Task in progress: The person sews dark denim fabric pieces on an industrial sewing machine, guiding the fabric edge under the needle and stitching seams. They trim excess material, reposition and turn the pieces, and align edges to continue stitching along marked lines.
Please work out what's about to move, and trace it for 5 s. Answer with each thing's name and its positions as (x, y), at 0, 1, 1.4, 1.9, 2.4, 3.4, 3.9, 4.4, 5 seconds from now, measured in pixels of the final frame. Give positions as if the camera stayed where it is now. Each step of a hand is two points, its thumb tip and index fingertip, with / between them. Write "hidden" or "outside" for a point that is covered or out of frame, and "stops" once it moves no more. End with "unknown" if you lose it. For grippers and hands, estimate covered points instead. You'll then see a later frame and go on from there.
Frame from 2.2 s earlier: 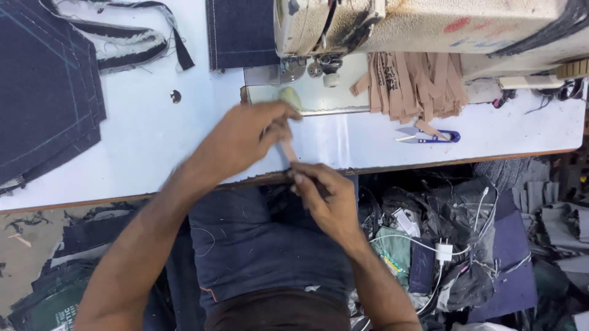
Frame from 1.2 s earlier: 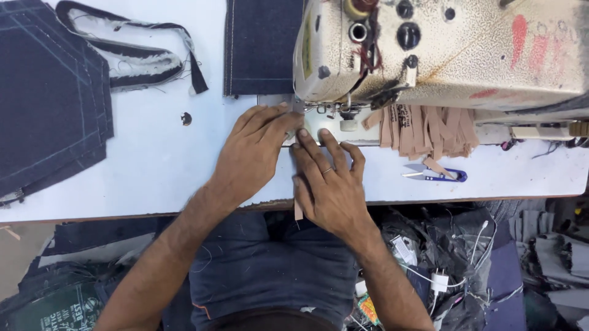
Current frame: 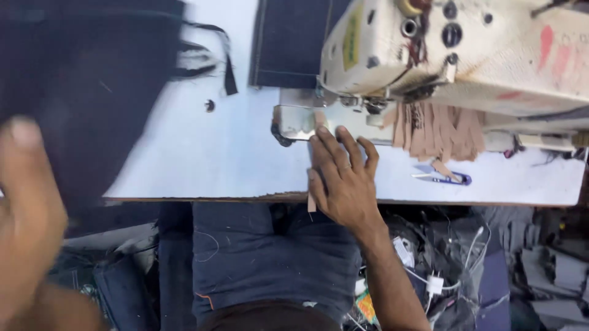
dark denim pocket piece: (138, 110) (278, 165) (315, 218) (323, 175) (317, 170) (313, 168) (313, 172) (299, 167) (301, 160)
right hand: (314, 170)/(317, 140) (314, 178)/(321, 150) (313, 177)/(319, 143) (314, 185)/(315, 156) (315, 185)/(315, 161) (308, 197)/(314, 164) (309, 195)/(315, 161) (325, 185)/(334, 152) (318, 148)/(323, 121)

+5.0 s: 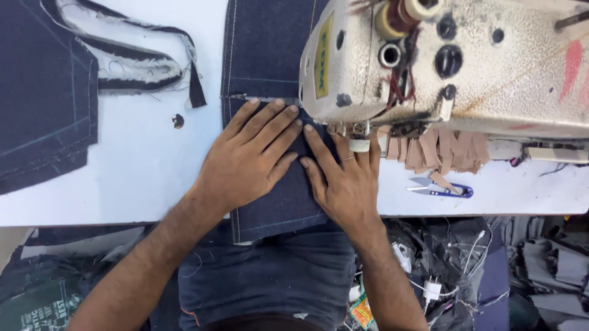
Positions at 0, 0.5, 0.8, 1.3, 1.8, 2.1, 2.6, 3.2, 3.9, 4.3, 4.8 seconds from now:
dark denim pocket piece: (285, 175) (285, 168) (284, 157) (285, 159) (277, 136) (273, 138) (270, 134) (270, 138) (270, 138) (271, 140) (274, 133)
left hand: (293, 156)/(295, 123) (293, 149)/(295, 115) (293, 140)/(297, 107) (290, 148)/(294, 124) (278, 231)/(288, 194) (277, 209)/(279, 194) (275, 212)/(277, 197) (279, 211)/(279, 198) (278, 212)/(278, 199) (274, 217)/(279, 198) (274, 215)/(283, 199)
right hand: (304, 160)/(309, 130) (305, 152)/(309, 123) (306, 144)/(310, 113) (309, 158)/(313, 132) (318, 200)/(318, 192) (318, 198)/(320, 192) (284, 222)/(290, 205) (288, 222)/(292, 207) (289, 223)/(295, 209) (295, 219)/(299, 200) (297, 226)/(300, 202)

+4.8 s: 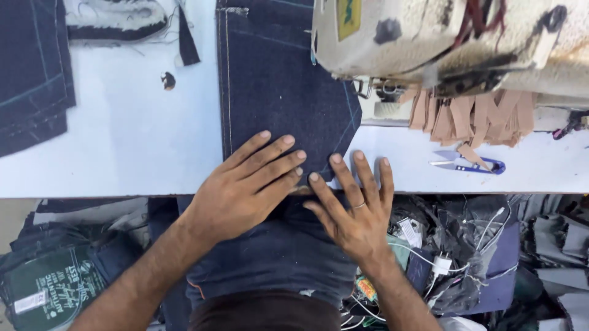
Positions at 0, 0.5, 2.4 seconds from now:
dark denim pocket piece: (285, 97) (280, 64) hidden
left hand: (284, 191)/(295, 174) (295, 160)/(301, 141) (225, 165)/(213, 161)
right hand: (308, 203)/(312, 178) (309, 184)/(319, 144) (393, 235)/(400, 230)

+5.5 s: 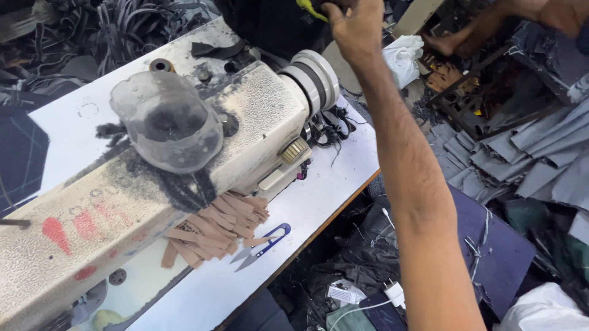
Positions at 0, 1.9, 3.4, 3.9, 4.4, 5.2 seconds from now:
right hand: (323, 5)/outside (336, 215)/(338, 209) outside outside outside outside

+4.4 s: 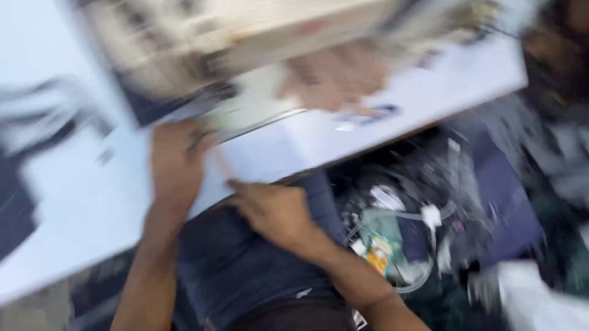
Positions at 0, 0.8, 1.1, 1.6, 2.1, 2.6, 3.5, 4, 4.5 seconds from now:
tan fabric strip: (222, 164) (219, 204) (224, 203) (217, 201) (235, 202) hidden hidden hidden hidden
dark denim pocket piece: (14, 202) (14, 202) (14, 202) outside outside (198, 177) (216, 184) (224, 180) (223, 178)
left hand: (208, 142)/(197, 133) (158, 157)/(156, 130) outside outside outside (157, 189)/(129, 165) (180, 132)/(178, 120) (175, 130)/(176, 119) (177, 122)/(172, 109)
right hand: (233, 204)/(230, 184) (209, 176)/(199, 147) (211, 172)/(202, 142) (207, 172)/(192, 143) (224, 170)/(211, 142) (221, 183)/(215, 142) (219, 186)/(210, 149) stops

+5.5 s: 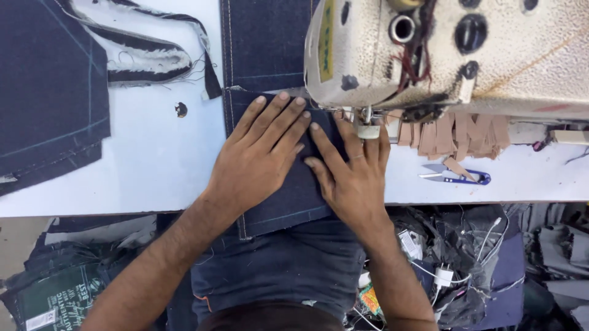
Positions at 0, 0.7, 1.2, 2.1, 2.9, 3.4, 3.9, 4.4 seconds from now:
dark denim pocket piece: (285, 165) (287, 147) (285, 139) (283, 135) (284, 131) (284, 127) (280, 107) (274, 51)
left hand: (300, 149)/(304, 116) (299, 130)/(306, 98) (287, 158)/(301, 139) (286, 200)/(291, 190) (289, 202)/(290, 187) (295, 206)/(293, 187) (290, 181)/(296, 164) (299, 112)/(301, 96)
right hand: (313, 162)/(318, 131) (311, 141)/(318, 113) (322, 184)/(321, 163) (317, 215)/(321, 204) (302, 213)/(308, 198) (308, 212)/(315, 192) (303, 204)/(314, 170) (308, 139)/(323, 110)

